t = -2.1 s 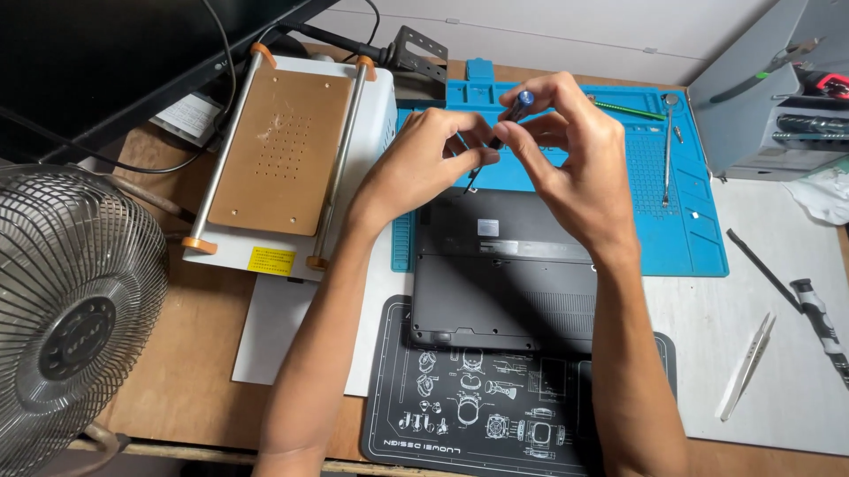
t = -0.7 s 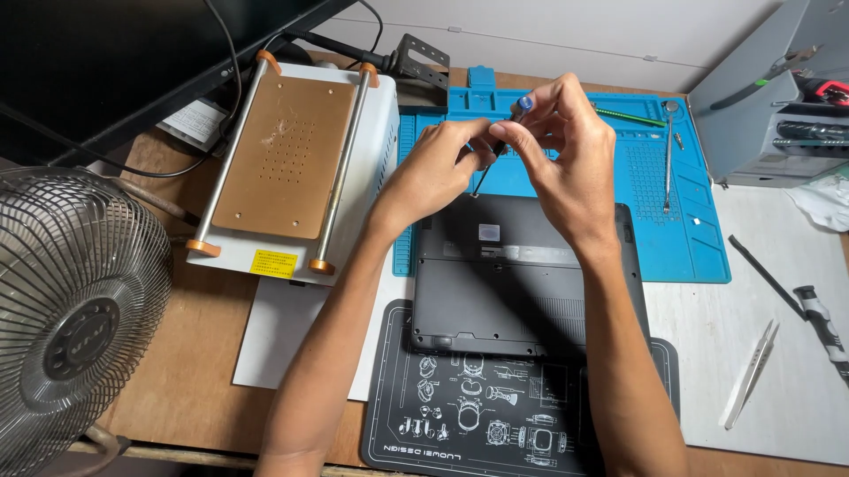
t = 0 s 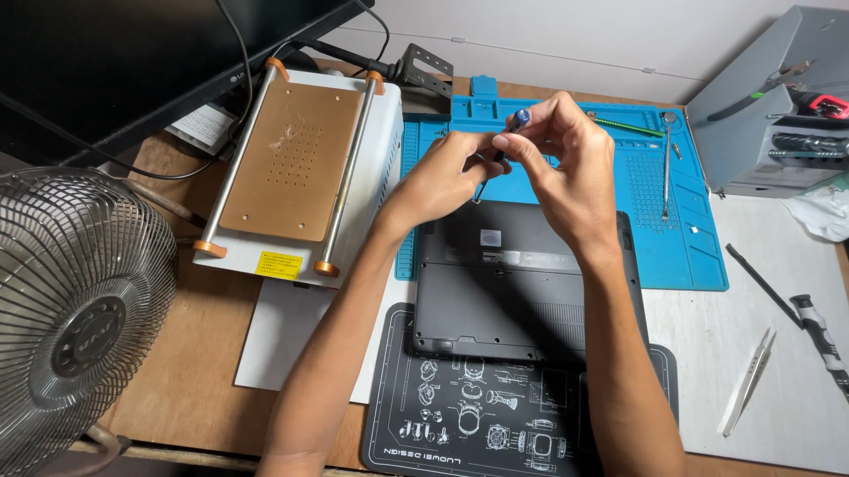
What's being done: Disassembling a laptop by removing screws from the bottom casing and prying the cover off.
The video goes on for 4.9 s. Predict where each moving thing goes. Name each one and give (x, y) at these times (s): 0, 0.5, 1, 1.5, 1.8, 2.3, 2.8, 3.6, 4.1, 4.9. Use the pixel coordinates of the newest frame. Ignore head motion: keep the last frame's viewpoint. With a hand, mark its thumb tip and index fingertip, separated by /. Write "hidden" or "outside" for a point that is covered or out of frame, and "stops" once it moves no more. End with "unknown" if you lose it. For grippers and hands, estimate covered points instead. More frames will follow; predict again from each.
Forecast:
blue-capped precision screwdriver: (500, 155) (498, 158) (504, 153) (509, 150) (508, 145) (507, 142) (510, 144) (574, 121) (581, 121) (620, 142)
left hand: (495, 164)/(513, 162) (531, 175)/(507, 169) (524, 164)/(505, 157) (527, 170)/(512, 157) (519, 159)/(496, 161) (512, 155)/(494, 156) (514, 159)/(499, 161) (490, 188)/(489, 190) (498, 184)/(495, 187) (486, 171)/(480, 179)
right hand: (497, 133)/(516, 128) (497, 140)/(503, 124) (497, 136)/(503, 118) (509, 129)/(511, 106) (502, 135)/(512, 123) (504, 133)/(515, 118) (507, 132)/(519, 123) (601, 94)/(617, 73) (612, 89)/(636, 80) (630, 117)/(651, 113)

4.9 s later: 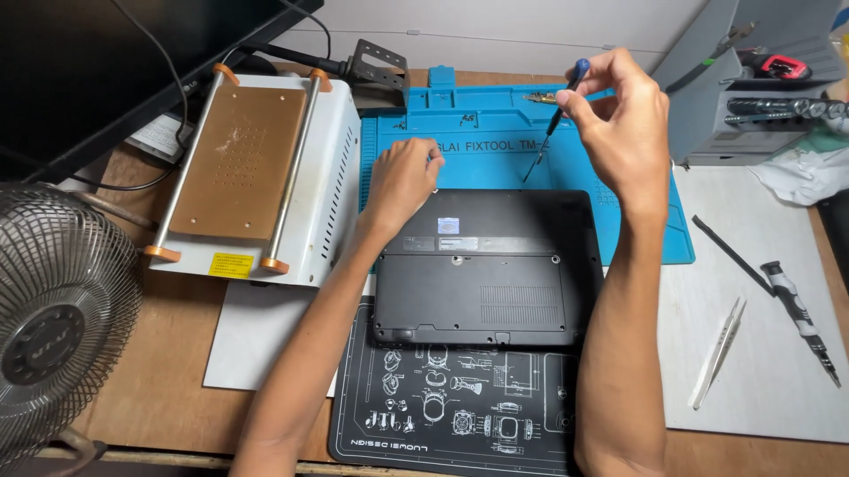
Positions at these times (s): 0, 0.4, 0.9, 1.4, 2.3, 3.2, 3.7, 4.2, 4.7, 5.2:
blue-capped precision screwdriver: (556, 119) (559, 118) (556, 116) (553, 119) (553, 120) (579, 101) (604, 105) (685, 199) (695, 195) (696, 210)
left hand: (442, 160)/(437, 169) (455, 120)/(454, 131) (463, 143)/(461, 139) (469, 161)/(466, 139) (394, 182)/(415, 176) (419, 210)/(418, 188) (422, 207)/(416, 182) (427, 210)/(419, 185) (426, 212)/(422, 191) (417, 208)/(420, 189)
right hand: (562, 93)/(581, 87) (564, 91)/(583, 86) (560, 91)/(580, 86) (557, 93)/(576, 87) (562, 92)/(575, 86) (587, 66)/(590, 62) (593, 63)/(588, 62) (667, 204)/(680, 213) (689, 211)/(690, 212) (689, 228)/(690, 234)

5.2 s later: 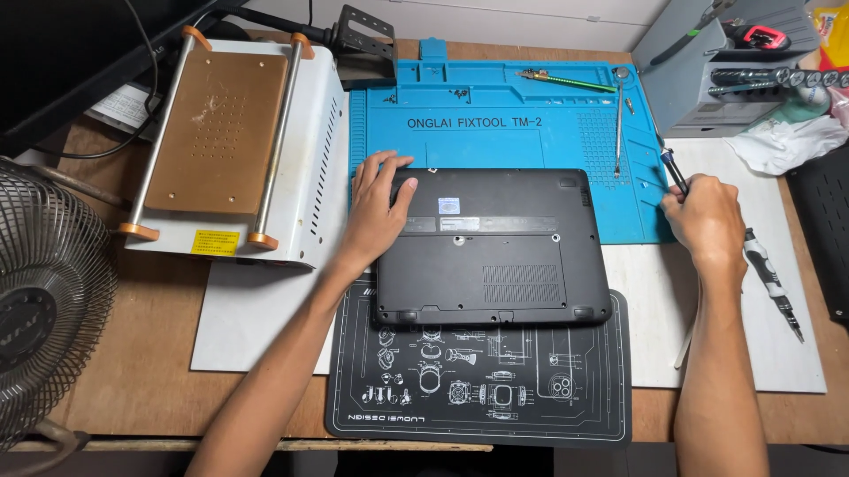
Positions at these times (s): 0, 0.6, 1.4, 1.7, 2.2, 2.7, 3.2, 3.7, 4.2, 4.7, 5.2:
blue-capped precision screwdriver: (679, 180) (646, 138) (384, 124) (383, 123) (380, 127) (381, 127) (378, 128) (377, 119) stops
left hand: (410, 181)/(411, 162) (382, 171)/(399, 155) (351, 172)/(375, 150) (356, 169)/(376, 150) (366, 169)/(383, 150) (367, 170)/(383, 150) (368, 170)/(385, 150) (368, 172)/(381, 149) (362, 172)/(375, 147) (370, 175)/(379, 155) (370, 174)/(379, 153)
right hand: (673, 198)/(673, 205) (630, 144)/(654, 170) (387, 114)/(388, 107) (386, 114)/(386, 111) (372, 119)/(392, 110) (374, 111)/(401, 81) (377, 106)/(394, 87) (378, 99)/(390, 79) (386, 98)/(400, 75) (378, 105)/(391, 82) (386, 99)/(395, 77)

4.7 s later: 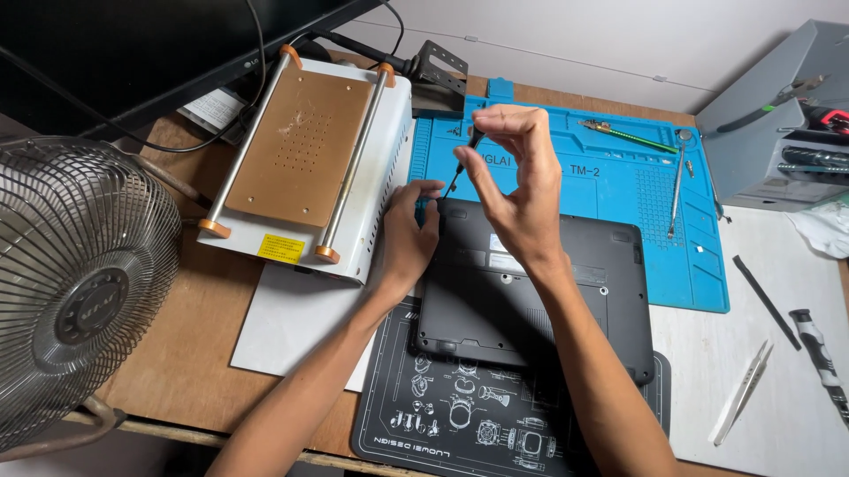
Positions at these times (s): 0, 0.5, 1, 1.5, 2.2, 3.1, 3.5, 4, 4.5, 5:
blue-capped precision screwdriver: (463, 162) (466, 159) (472, 156) (469, 160) (478, 150) (719, 137) (759, 161) (779, 163) (788, 166) (741, 161)
left hand: (428, 201)/(440, 184) (429, 200)/(442, 182) (433, 200)/(443, 183) (436, 201)/(445, 184) (442, 202)/(447, 185) (454, 202)/(459, 194) (457, 201)/(468, 197) (515, 159)/(522, 159) (531, 130)/(536, 124) (473, 153)/(477, 156)
right hand: (467, 144)/(485, 126) (476, 141)/(489, 122) (478, 141)/(492, 121) (474, 144)/(486, 121) (492, 133)/(515, 98) (733, 101)/(760, 99) (783, 118)/(815, 112) (803, 121)/(830, 116) (812, 125)/(837, 117) (755, 122)/(776, 112)

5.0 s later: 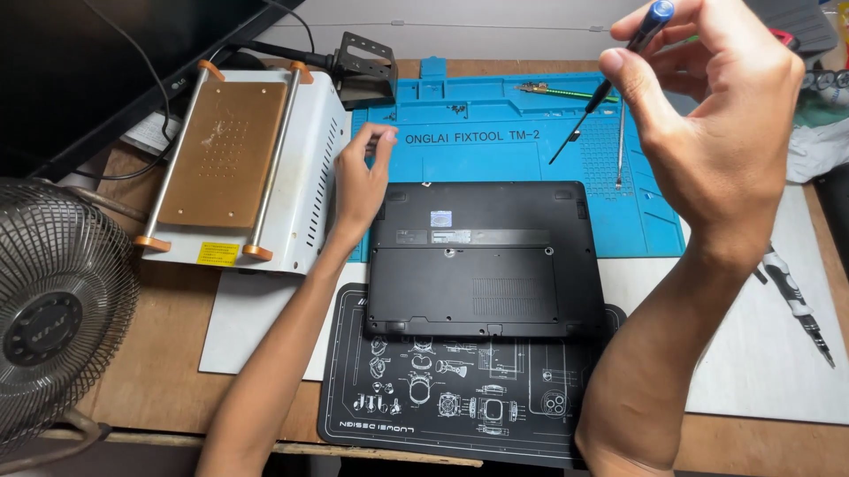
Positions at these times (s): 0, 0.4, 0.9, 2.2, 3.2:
blue-capped precision screwdriver: (601, 93) (370, 177) (331, 209) (341, 206) (356, 216)
left hand: (391, 134)/(400, 136) (358, 181)/(377, 171) (351, 180)/(374, 173) (359, 180)/(378, 178) (271, 217)/(328, 165)
right hand: (605, 51)/(618, 36) (363, 162)/(381, 146) (325, 204)/(334, 183) (335, 204)/(346, 183) (342, 225)/(371, 200)

